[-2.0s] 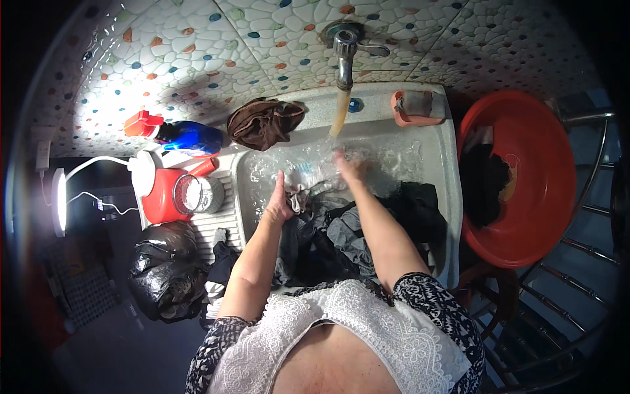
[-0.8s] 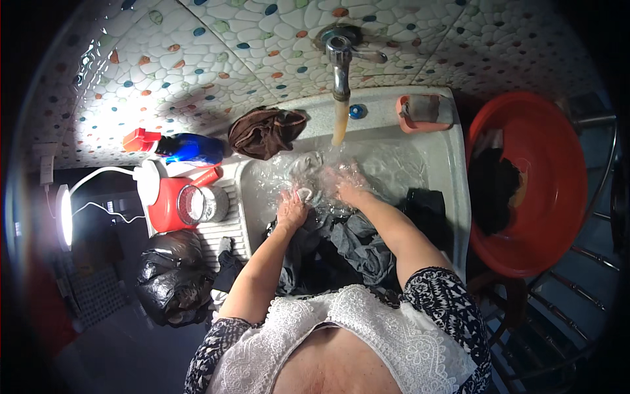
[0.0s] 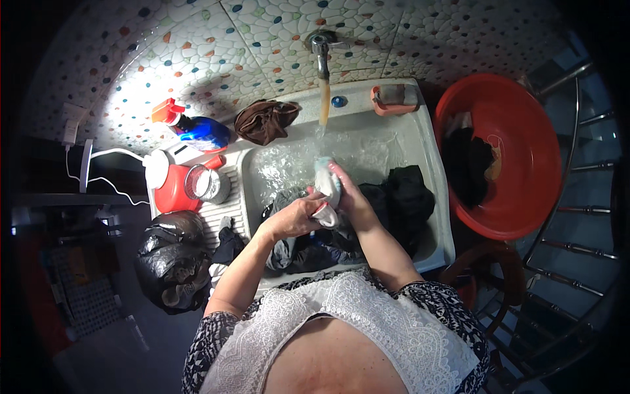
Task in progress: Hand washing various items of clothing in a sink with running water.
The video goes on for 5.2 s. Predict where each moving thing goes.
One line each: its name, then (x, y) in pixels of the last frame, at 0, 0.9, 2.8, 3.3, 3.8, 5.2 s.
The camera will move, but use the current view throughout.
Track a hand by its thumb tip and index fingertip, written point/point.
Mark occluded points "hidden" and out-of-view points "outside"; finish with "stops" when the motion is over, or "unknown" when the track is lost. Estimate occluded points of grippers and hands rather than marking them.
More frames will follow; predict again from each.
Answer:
white and blue striped garment: (327, 192) (306, 202) (310, 261) (271, 242) (243, 259) (380, 257)
gray underwear: (283, 222) (283, 222) (283, 222) (283, 222) (283, 222) (296, 212)
left hand: (322, 221)/(327, 213) (296, 180)/(296, 159) (313, 229)/(316, 230) (245, 226)/(252, 226) (214, 243)/(220, 246) (294, 203)/(283, 207)
right hand: (339, 167)/(320, 170) (341, 187)/(309, 202) (303, 267)/(302, 260) (296, 226)/(292, 228) (373, 208)/(382, 194) (373, 246)/(366, 226)

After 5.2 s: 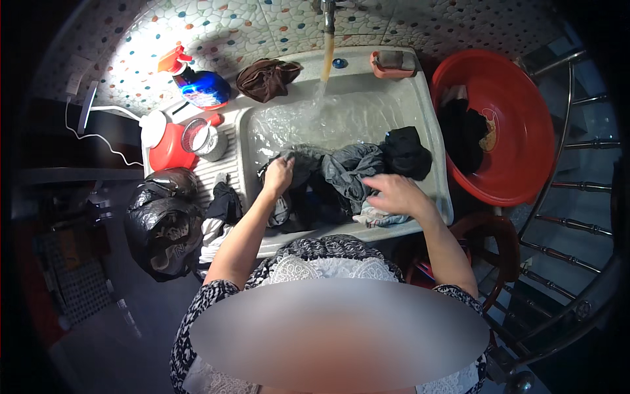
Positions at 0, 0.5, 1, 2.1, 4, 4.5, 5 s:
white and blue striped garment: (382, 214) (383, 197) stops
gray underwear: (295, 169) (274, 140) (297, 86) (330, 128) (281, 89) (296, 98) (321, 132)
left hand: (294, 160)/(282, 165) (211, 88)/(250, 79) (182, 72)/(208, 53) (296, 160)/(293, 160) (266, 73)/(280, 72) (284, 80)/(295, 85) (383, 153)/(362, 160)
right hand: (375, 200)/(368, 181) (317, 153)/(320, 152) (395, 63)/(385, 61) (354, 149)/(356, 146) (333, 178)/(338, 176) (339, 168)/(346, 169) (338, 168)/(333, 156)

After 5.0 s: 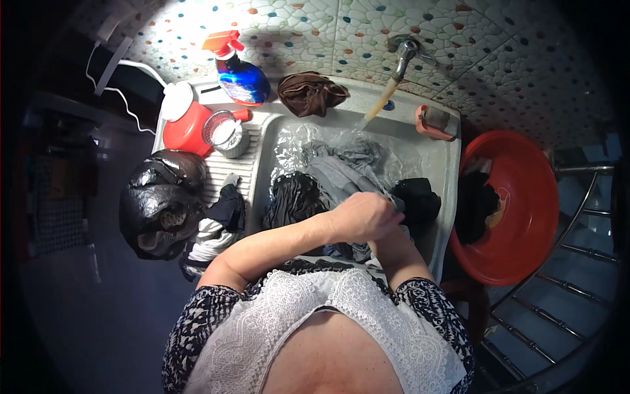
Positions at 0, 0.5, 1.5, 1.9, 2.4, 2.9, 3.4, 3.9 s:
gray underwear: (346, 177) (360, 178) (344, 164) (354, 150) (378, 139) (338, 161) (325, 160) (346, 163)
left hand: (399, 218)/(377, 217) (369, 173)/(356, 178) (279, 132)/(292, 143) (348, 217)/(342, 228) (325, 186)/(326, 192) (303, 149)/(324, 149) (328, 157)/(335, 142) (311, 158)/(303, 146)
right hand: (347, 208)/(346, 193) (343, 177)/(339, 172) (377, 143)/(359, 144) (419, 122)/(392, 110) (459, 138)/(439, 112) (357, 175)/(365, 143) (336, 163)/(330, 150) (368, 160)/(369, 167)

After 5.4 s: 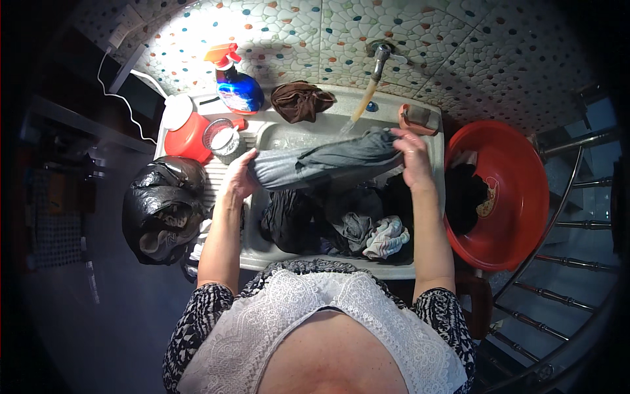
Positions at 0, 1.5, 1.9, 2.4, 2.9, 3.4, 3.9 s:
gray underwear: (325, 161) (357, 157) (351, 157) (336, 178) (351, 137) (336, 151) (350, 155)
left hand: (255, 147)/(266, 152) (336, 183)/(327, 180) (289, 156)/(290, 141) (296, 193)/(284, 180) (341, 121)/(345, 109) (314, 200)/(297, 168) (320, 150)/(320, 139)
right hand: (397, 143)/(391, 133) (379, 129)/(368, 124) (409, 144)/(419, 133) (388, 173)/(385, 161) (344, 129)/(369, 86) (349, 148)/(351, 143) (396, 166)/(391, 161)

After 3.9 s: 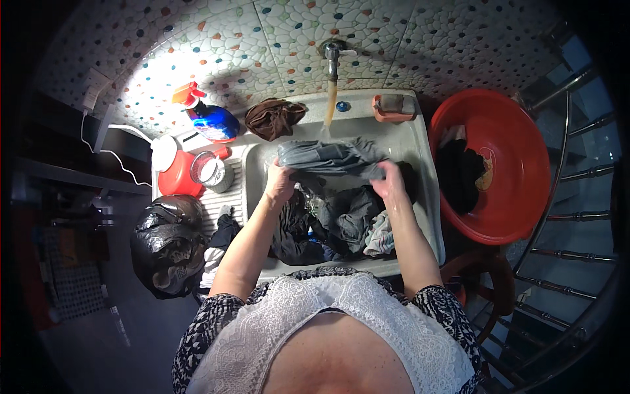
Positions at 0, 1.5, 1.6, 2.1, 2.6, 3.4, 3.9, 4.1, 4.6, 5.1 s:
gray underwear: (330, 160) (308, 195) (311, 191) (319, 205) (326, 190) (301, 187) (313, 203) (315, 203) (311, 208) (308, 214)
left hand: (299, 162)/(297, 151) (311, 181)/(312, 175) (313, 178)/(314, 177) (310, 150)/(314, 157) (266, 155)/(307, 149) (286, 170)/(309, 174) (291, 197)/(304, 192) (287, 192)/(305, 187) (303, 193)/(311, 193) (318, 217)/(324, 213)
right hand: (379, 160)/(373, 156) (302, 209)/(332, 185) (303, 211)/(320, 194) (324, 189)/(302, 205) (329, 185)/(301, 188) (312, 206)/(316, 175) (339, 177)/(320, 183) (344, 181)/(331, 179) (327, 196)/(327, 191) (280, 258)/(282, 252)

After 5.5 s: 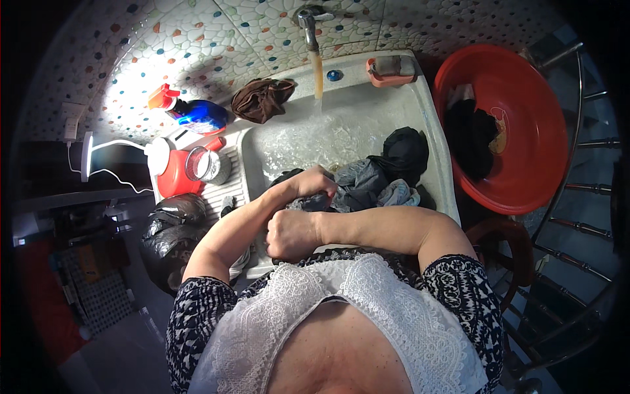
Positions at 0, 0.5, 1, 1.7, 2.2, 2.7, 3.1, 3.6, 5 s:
gray underwear: (309, 203) (311, 205) (287, 204) (519, 148) (510, 112) (504, 94) (472, 128) stops
gray garment: (358, 184) (358, 184) (358, 184) (358, 184) (358, 184) (358, 184) (358, 184) (349, 195) (325, 133)
left hand: (329, 196)/(328, 199) (332, 197)/(328, 202) (295, 176)/(305, 183) (269, 188)/(279, 193) (266, 197)/(274, 201) (268, 196)/(277, 199) (273, 196)/(279, 200) (266, 201)/(269, 202) (293, 171)/(297, 172)
right hand: (285, 252)/(287, 247) (280, 254)/(281, 251) (303, 233)/(299, 220) (548, 129)/(549, 103) (544, 84)/(550, 88) (566, 109)/(559, 102) (482, 150)/(485, 142) (362, 202)/(360, 183) (381, 97)/(374, 97)

